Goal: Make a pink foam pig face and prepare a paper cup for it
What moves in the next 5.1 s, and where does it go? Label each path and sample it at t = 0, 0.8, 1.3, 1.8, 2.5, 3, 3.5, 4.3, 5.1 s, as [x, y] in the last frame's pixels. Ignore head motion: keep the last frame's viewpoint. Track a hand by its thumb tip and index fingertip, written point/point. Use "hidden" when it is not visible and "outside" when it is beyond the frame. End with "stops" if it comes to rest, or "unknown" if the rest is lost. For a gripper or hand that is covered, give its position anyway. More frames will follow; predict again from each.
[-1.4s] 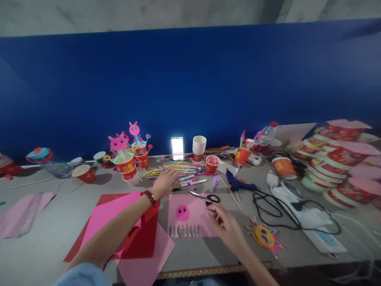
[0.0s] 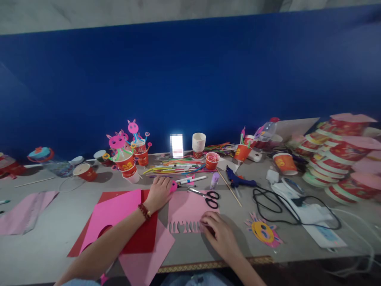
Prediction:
black and white pen: [185, 179] [185, 179] [185, 179] [186, 180] [199, 195] [264, 206] [217, 221] [209, 215] [205, 212]
black pen cap: hidden hidden hidden hidden [188, 198] [158, 199] hidden hidden hidden
left hand: [173, 192]/[174, 183] [181, 240]/[191, 218] [180, 242]/[188, 219] [178, 239]/[186, 220] [187, 198]/[187, 198] [160, 199]/[157, 211] [164, 181]/[162, 181] [187, 225]/[197, 216] [187, 225]/[196, 218]
right hand: [206, 225]/[201, 224] [225, 206]/[220, 205] [206, 196]/[202, 195] [195, 184]/[193, 185] [195, 192]/[196, 197] [254, 197]/[255, 209] [209, 213]/[206, 216] [205, 219]/[206, 224] [205, 218]/[206, 222]

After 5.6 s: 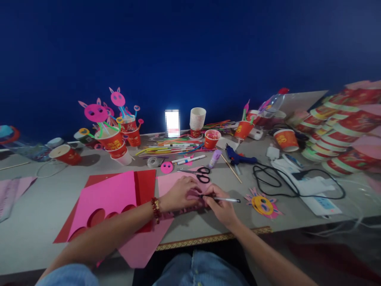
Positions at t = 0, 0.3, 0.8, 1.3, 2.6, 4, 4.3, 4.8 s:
black and white pen: [219, 199] [224, 203] [227, 196] [219, 199] stops
right hand: [204, 195]/[207, 200] [208, 197]/[209, 203] [212, 192]/[213, 196] [205, 195]/[205, 196] [205, 196]/[207, 202] [205, 199]/[206, 205] [205, 200]/[207, 206] [206, 201]/[210, 207]

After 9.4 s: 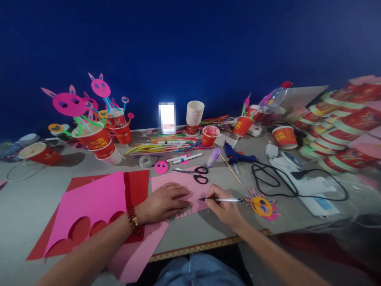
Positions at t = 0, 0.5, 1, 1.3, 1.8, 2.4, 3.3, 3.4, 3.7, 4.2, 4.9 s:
right hand: [208, 199]/[210, 204] [207, 200]/[209, 205] [207, 200]/[209, 205] [207, 200]/[209, 206] [208, 203]/[210, 208] [209, 205]/[213, 211] [209, 198]/[211, 205] stops

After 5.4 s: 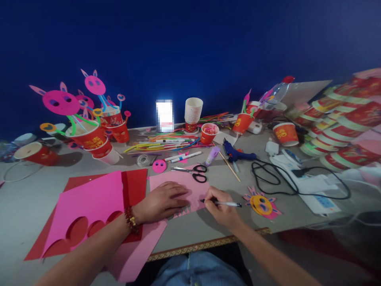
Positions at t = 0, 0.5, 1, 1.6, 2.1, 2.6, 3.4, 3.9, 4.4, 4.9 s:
black and white pen: [221, 203] [222, 204] [222, 204] [222, 205] [225, 200] [228, 200] [219, 204] [216, 188] [207, 189] [208, 187]
right hand: [208, 199]/[210, 206] [209, 200]/[212, 207] [209, 201]/[212, 209] [208, 203]/[213, 210] [211, 196]/[213, 202] [211, 191]/[211, 191] [206, 197]/[201, 192] [203, 181]/[200, 183] [192, 182]/[190, 188] [195, 182]/[194, 190]

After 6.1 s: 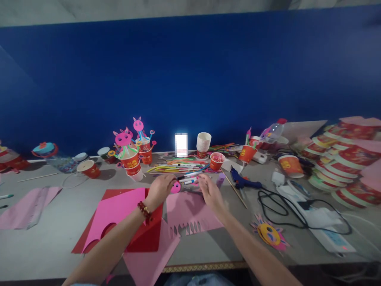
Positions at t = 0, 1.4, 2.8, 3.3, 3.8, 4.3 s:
white marker with blue band: [192, 180] [268, 202] [219, 222] stops
white marker cap: hidden [180, 217] [192, 236] stops
left hand: [175, 180]/[177, 181] [183, 216]/[178, 227] [195, 235]/[202, 229] stops
right hand: [199, 180]/[195, 181] [246, 190]/[251, 204] [211, 222]/[213, 229] [210, 222]/[213, 228] [211, 224]/[212, 230] [212, 226]/[214, 232]

